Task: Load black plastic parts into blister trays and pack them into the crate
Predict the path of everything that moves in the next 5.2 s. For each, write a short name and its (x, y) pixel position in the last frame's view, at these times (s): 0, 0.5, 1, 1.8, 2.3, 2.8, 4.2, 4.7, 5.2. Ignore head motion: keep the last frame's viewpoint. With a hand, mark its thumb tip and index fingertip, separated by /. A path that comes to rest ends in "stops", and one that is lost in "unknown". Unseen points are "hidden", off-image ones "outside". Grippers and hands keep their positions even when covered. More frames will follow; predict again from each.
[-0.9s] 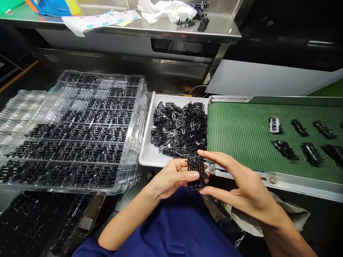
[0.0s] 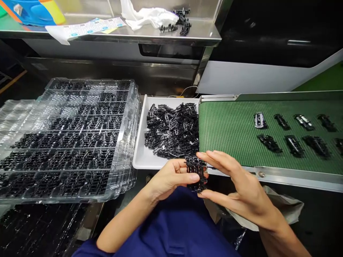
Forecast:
stack of black plastic parts: (195, 174) (195, 169) (189, 163) (180, 159) (169, 170) (170, 177) (170, 171) (164, 181) (175, 181)
black plastic part: (270, 143) (270, 143) (270, 143) (230, 121) hidden hidden hidden hidden hidden
left hand: (202, 177)/(206, 169) (209, 175)/(210, 170) (200, 161)/(201, 156) (187, 154)/(189, 150) (177, 166)/(180, 158) (177, 181)/(186, 170) (181, 172)/(183, 162) (168, 183)/(181, 172) (178, 184)/(191, 175)
right hand: (202, 189)/(209, 152) (218, 164)/(217, 139) (259, 120)/(258, 119) (233, 123)/(229, 120) (181, 181)/(176, 164) (181, 192)/(172, 160) (188, 185)/(180, 169) (176, 203)/(175, 155) (188, 211)/(193, 155)

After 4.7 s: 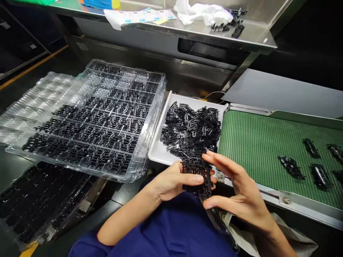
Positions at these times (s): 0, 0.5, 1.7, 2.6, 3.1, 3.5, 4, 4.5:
stack of black plastic parts: (196, 177) (209, 180) (223, 183) (215, 183) (220, 187) (236, 190) (218, 170) (145, 163)
left hand: (206, 180)/(213, 173) (218, 184)/(226, 179) (241, 195)/(241, 187) (232, 200)/(233, 186) (237, 205)/(234, 195) (242, 204)/(232, 200) (244, 186)/(235, 166) (163, 177)/(151, 132)
right hand: (204, 202)/(214, 156) (218, 213)/(235, 160) (255, 194)/(246, 183) (225, 211)/(226, 169) (236, 188)/(235, 186) (238, 192)/(236, 186) (237, 174)/(237, 172) (151, 172)/(134, 160)

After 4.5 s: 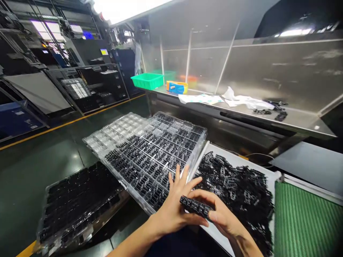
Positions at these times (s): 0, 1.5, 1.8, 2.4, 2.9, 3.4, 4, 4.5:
stack of black plastic parts: hidden hidden hidden outside outside outside (228, 219) (209, 216)
black plastic part: outside outside outside outside outside outside (244, 239) (220, 229)
right hand: (209, 218)/(187, 199) (181, 131)/(184, 127) (180, 133)/(185, 126) outside outside outside (245, 245)/(236, 243) (214, 229)/(219, 231)

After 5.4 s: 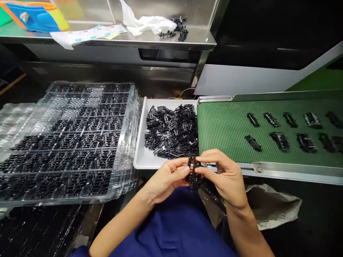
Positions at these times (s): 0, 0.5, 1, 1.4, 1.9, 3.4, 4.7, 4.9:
stack of black plastic parts: (194, 173) (215, 178) (221, 176) (214, 155) (236, 170) (220, 170) (220, 165) (221, 167)
black plastic part: (254, 143) (254, 143) (254, 143) (251, 138) (239, 172) hidden hidden hidden
left hand: (193, 169)/(198, 162) (220, 182)/(218, 174) (229, 180)/(226, 171) (221, 155)/(220, 152) (242, 174)/(238, 172) (222, 170)/(227, 167) (227, 167)/(229, 161) (228, 169)/(230, 161)
right hand: (196, 169)/(198, 161) (216, 170)/(219, 162) (224, 165)/(225, 159) (256, 146)/(255, 146) (248, 168)/(245, 162) (225, 185)/(241, 151) (228, 182)/(232, 155) (226, 183)/(230, 150)

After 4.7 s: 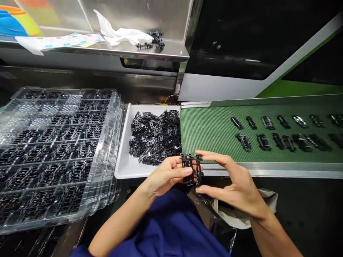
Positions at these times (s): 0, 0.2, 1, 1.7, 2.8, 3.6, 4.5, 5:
stack of black plastic parts: (191, 169) (191, 171) (194, 164) (195, 158) (196, 164) (187, 155) (192, 164) (192, 165)
black plastic part: hidden hidden hidden hidden (228, 144) (220, 142) (201, 164) hidden
left hand: (195, 171)/(200, 164) (196, 173)/(201, 165) (204, 167)/(202, 162) (204, 158)/(204, 155) (204, 166)/(206, 160) (198, 158)/(197, 151) (201, 166)/(204, 163) (203, 168)/(204, 163)
right hand: (198, 186)/(200, 159) (197, 186)/(197, 155) (229, 143)/(234, 136) (231, 140)/(235, 138) (205, 179)/(212, 156) (225, 151)/(224, 150) (200, 177)/(202, 150) (202, 177)/(203, 152)

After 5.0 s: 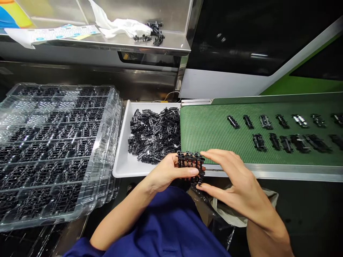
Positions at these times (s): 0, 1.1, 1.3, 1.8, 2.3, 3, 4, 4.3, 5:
stack of black plastic parts: (190, 168) (194, 168) (194, 165) (180, 151) (181, 163) (179, 167) (20, 205) outside outside
black plastic part: (233, 122) (233, 122) (233, 122) (216, 126) (188, 165) hidden hidden hidden hidden
left hand: (201, 172)/(203, 165) (207, 179)/(202, 176) (205, 178)/(201, 176) (192, 152)/(193, 147) (190, 163)/(193, 156) (192, 173)/(195, 162) (51, 213)/(45, 155) outside outside
right hand: (201, 181)/(202, 155) (197, 166)/(194, 162) (196, 162)/(190, 158) (220, 125)/(219, 119) (193, 181)/(196, 164) (192, 182)/(199, 146) outside/(5, 199) outside outside

